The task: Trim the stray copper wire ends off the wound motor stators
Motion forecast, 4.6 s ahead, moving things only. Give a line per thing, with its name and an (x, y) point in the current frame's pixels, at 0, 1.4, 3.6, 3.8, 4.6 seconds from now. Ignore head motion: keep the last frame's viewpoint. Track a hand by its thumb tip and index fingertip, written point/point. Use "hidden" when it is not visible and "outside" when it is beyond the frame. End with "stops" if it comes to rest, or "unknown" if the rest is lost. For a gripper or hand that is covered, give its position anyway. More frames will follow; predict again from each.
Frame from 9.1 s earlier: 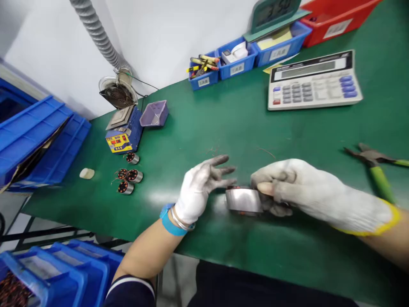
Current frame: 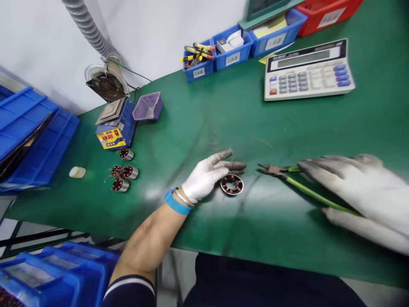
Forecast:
green-handled cutting pliers: (293, 177) hidden hidden (249, 162) (344, 168)
left hand: (273, 165)/(271, 150) (277, 167)/(276, 152) (273, 166)/(270, 147) (272, 168)/(269, 147) (225, 139)/(217, 132)

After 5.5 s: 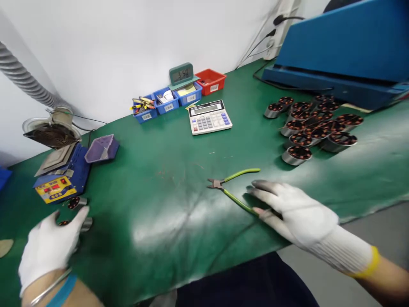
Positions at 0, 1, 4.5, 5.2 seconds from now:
copper-wound motor stator: hidden (196, 211) (186, 220) (188, 220)
left hand: (130, 207)/(117, 210) (232, 207)/(225, 186) (232, 213)/(214, 174) (233, 214)/(214, 170)
right hand: (295, 198)/(289, 188) (248, 270)/(225, 253) (237, 203)/(236, 193) (240, 200)/(245, 201)

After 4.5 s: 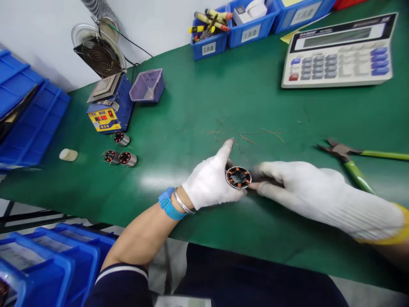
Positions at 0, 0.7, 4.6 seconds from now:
right hand: (292, 179)/(288, 167) (297, 177)/(297, 179) (316, 188)/(322, 197)

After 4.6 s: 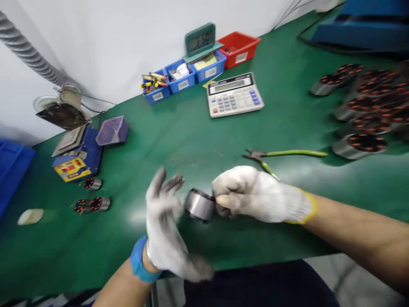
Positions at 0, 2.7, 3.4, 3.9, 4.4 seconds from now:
green-handled cutting pliers: (267, 159) hidden hidden (272, 190) (272, 190)
copper-wound motor stator: (201, 206) (187, 192) (190, 202) (203, 199) (220, 195)

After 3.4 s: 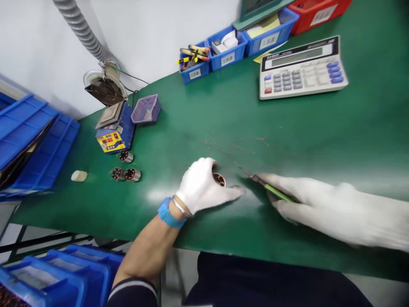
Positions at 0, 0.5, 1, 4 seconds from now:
copper-wound motor stator: (218, 180) (230, 180) (249, 178) (242, 198)
left hand: (276, 183)/(256, 172) (266, 182)/(262, 177) (275, 167)/(261, 173) (290, 182)/(274, 148)

